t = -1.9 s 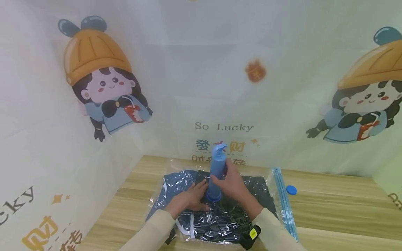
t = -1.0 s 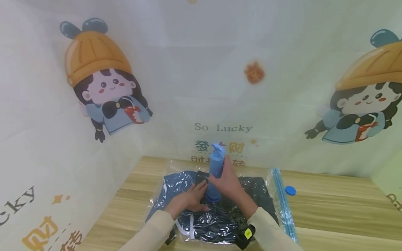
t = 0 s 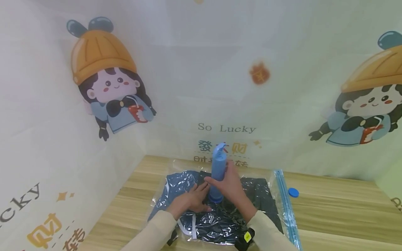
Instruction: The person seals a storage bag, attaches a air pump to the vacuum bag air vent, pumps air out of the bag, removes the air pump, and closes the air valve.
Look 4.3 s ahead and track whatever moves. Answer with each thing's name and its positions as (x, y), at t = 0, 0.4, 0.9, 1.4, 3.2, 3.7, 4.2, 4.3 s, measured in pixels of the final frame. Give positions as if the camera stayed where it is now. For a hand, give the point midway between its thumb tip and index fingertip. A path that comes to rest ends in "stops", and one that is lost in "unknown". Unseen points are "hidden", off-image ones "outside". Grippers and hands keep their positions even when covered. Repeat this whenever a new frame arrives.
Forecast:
blue hand air pump: (218, 174) (219, 174) (219, 174) (220, 174) hidden (324, 207) (330, 205) (330, 205)

